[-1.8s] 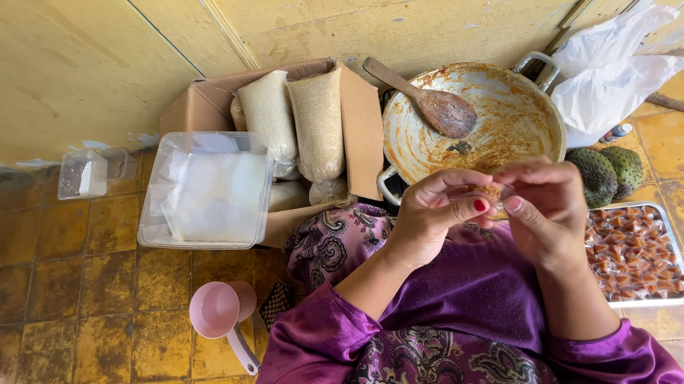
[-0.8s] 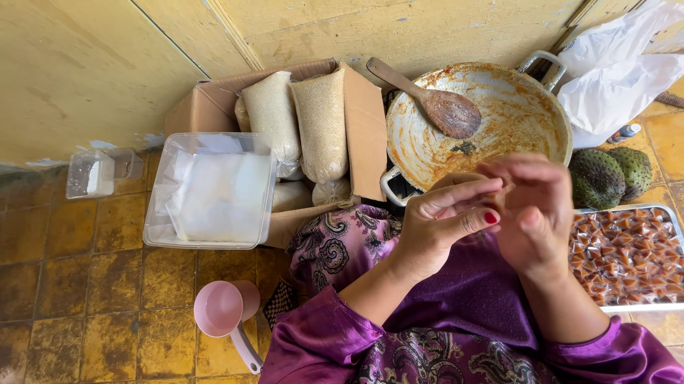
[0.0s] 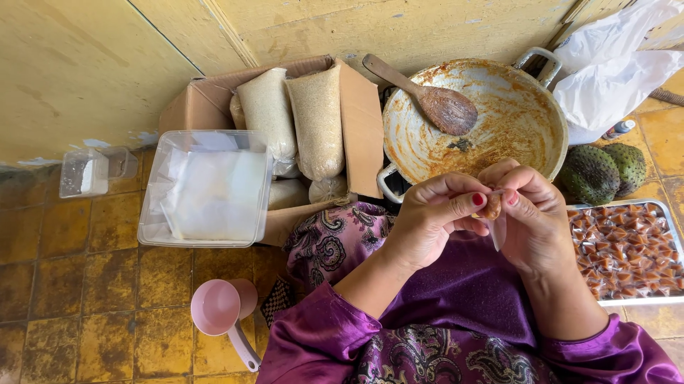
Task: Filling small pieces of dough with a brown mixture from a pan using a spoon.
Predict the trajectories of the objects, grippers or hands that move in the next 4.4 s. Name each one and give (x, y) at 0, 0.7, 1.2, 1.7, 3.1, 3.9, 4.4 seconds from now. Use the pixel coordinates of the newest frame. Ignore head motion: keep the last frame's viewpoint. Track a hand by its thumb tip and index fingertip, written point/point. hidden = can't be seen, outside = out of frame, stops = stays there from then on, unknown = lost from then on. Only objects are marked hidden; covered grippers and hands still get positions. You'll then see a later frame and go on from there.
brown sweet in clear wrapper: (492, 206) (479, 186) (483, 182) (489, 188) (501, 194) (480, 168) (483, 169)
left hand: (479, 202)/(484, 195) (463, 184)/(471, 170) (471, 191)/(475, 171) (479, 200)/(480, 184) (494, 214)/(491, 202) (465, 179)/(468, 152) (465, 178)/(460, 147)
right hand: (509, 196)/(504, 201) (486, 200)/(494, 180) (490, 197)/(501, 181) (500, 204)/(502, 186) (511, 212)/(512, 202) (490, 171)/(492, 158) (502, 168)/(498, 163)

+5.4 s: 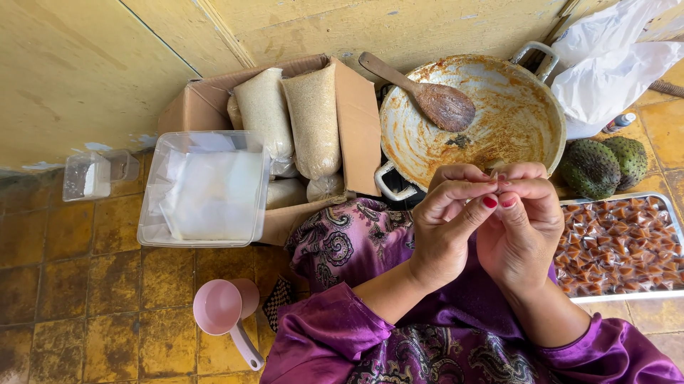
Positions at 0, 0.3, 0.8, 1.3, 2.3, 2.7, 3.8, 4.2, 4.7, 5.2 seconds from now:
brown sweet in clear wrapper: (496, 179) (535, 182) hidden hidden hidden hidden hidden hidden hidden hidden
small metal spoon: hidden (505, 173) (505, 173) (505, 173) (473, 152) (472, 149) (482, 134) (483, 132) (495, 134) (469, 137)
left hand: (489, 202)/(488, 193) (486, 203)/(479, 160) (447, 185)/(452, 164) (457, 172)/(464, 169) (377, 189)/(381, 192) (379, 180)/(380, 186) (380, 179)/(382, 183) stops
right hand: (504, 198)/(508, 192) (557, 183)/(554, 181) (546, 271)/(553, 269) (658, 203)/(657, 201) (483, 150)/(490, 151) (488, 142)/(489, 151) (490, 134)/(502, 136) (500, 136)/(504, 144) (513, 137)/(517, 138) (488, 145)/(482, 144)

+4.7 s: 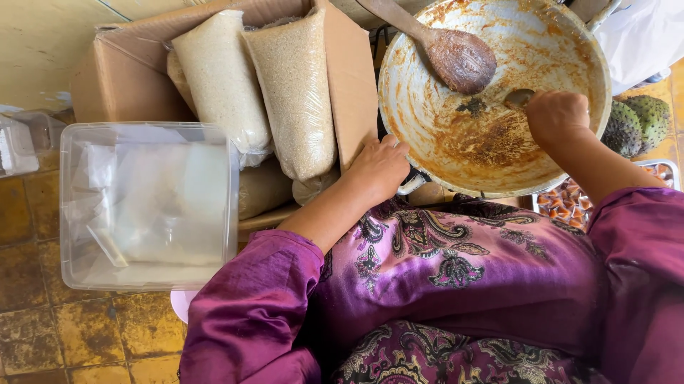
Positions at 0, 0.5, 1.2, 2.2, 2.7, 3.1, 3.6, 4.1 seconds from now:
small metal spoon: (520, 100) (491, 104) (500, 113) (494, 110) (486, 106) (476, 113) (470, 117) (458, 133)
right hand: (545, 109)/(548, 109) (516, 118)/(506, 115) (524, 109)/(529, 119) (511, 121)/(517, 123) (502, 116)/(510, 116) (494, 121)/(497, 123) (488, 124)/(489, 123) (473, 134)/(478, 140)

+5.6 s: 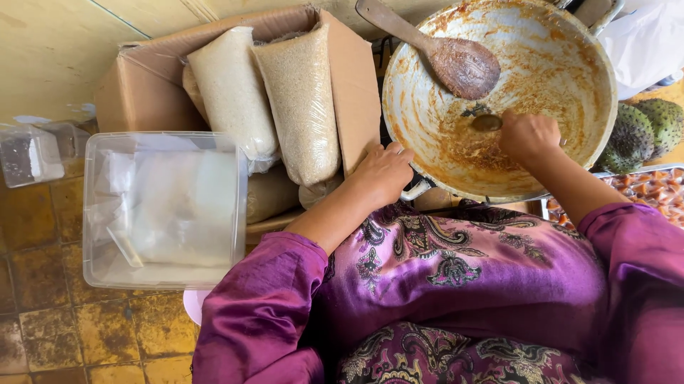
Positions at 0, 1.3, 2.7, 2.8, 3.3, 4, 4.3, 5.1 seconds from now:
small metal spoon: (491, 124) (462, 136) (483, 143) (483, 136) (481, 113) (469, 120) (462, 129) (472, 139)
right hand: (507, 125)/(511, 134) (478, 136)/(483, 145) (498, 130)/(512, 142) (504, 126)/(511, 137) (508, 118)/(501, 114) (487, 122)/(489, 126) (476, 126)/(480, 134) (486, 145)/(494, 146)

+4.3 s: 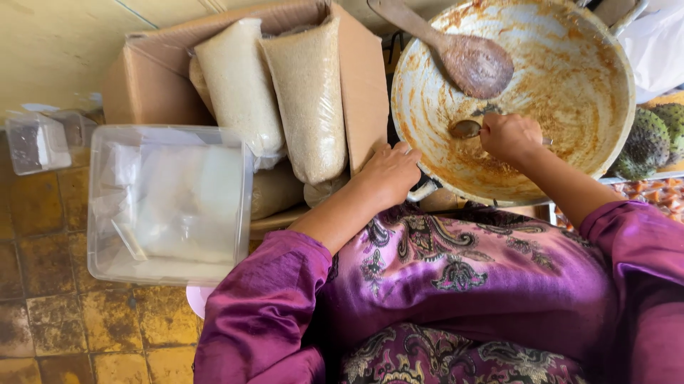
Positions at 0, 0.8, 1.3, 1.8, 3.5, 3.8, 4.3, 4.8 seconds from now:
small metal spoon: (470, 129) (481, 139) (486, 121) (476, 143) hidden (560, 190) (549, 191) (564, 216)
small clear plastic wrapper sheet: hidden hidden hidden hidden hidden (227, 144) (188, 170) (444, 219)
left hand: (401, 178)/(406, 182) (401, 177)/(403, 183) (401, 177)/(405, 184) (401, 176)/(404, 182) (208, 170)/(198, 184) (224, 156)/(217, 157) (171, 174)/(180, 165) (427, 225)/(435, 211)
right hand: (486, 126)/(489, 134) (495, 145)/(503, 147) (501, 123)/(507, 132) (493, 142)/(500, 143) unknown

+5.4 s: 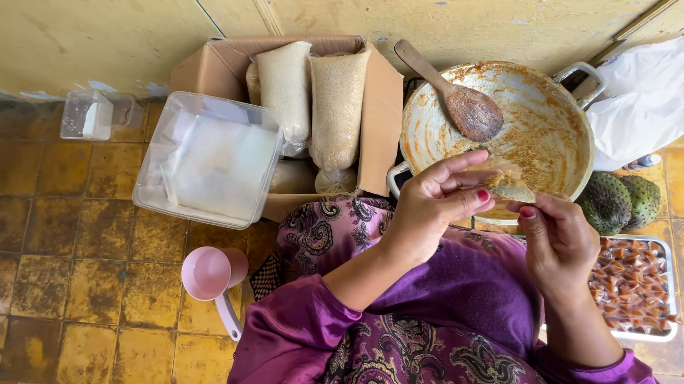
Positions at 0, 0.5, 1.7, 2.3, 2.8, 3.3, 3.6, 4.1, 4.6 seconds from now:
small metal spoon: (519, 195) (519, 193) (511, 196) (532, 185) (539, 172) (517, 173) (514, 174) (520, 176) (526, 178)
left hand: (484, 199)/(485, 157) (490, 204)/(490, 160) (470, 203)/(476, 168) (473, 195)/(474, 163) (472, 190)/(466, 146) (477, 195)/(471, 146) (475, 195)/(472, 149) (475, 198)/(480, 156) (472, 199)/(480, 157)
right hand: (528, 210)/(535, 202) (530, 200)/(535, 191) (526, 198)/(525, 192) (566, 182)/(560, 186) (550, 189)/(543, 193) (527, 185)/(524, 190) (525, 184)/(525, 188) (534, 185)/(539, 187) (544, 180)/(554, 189)

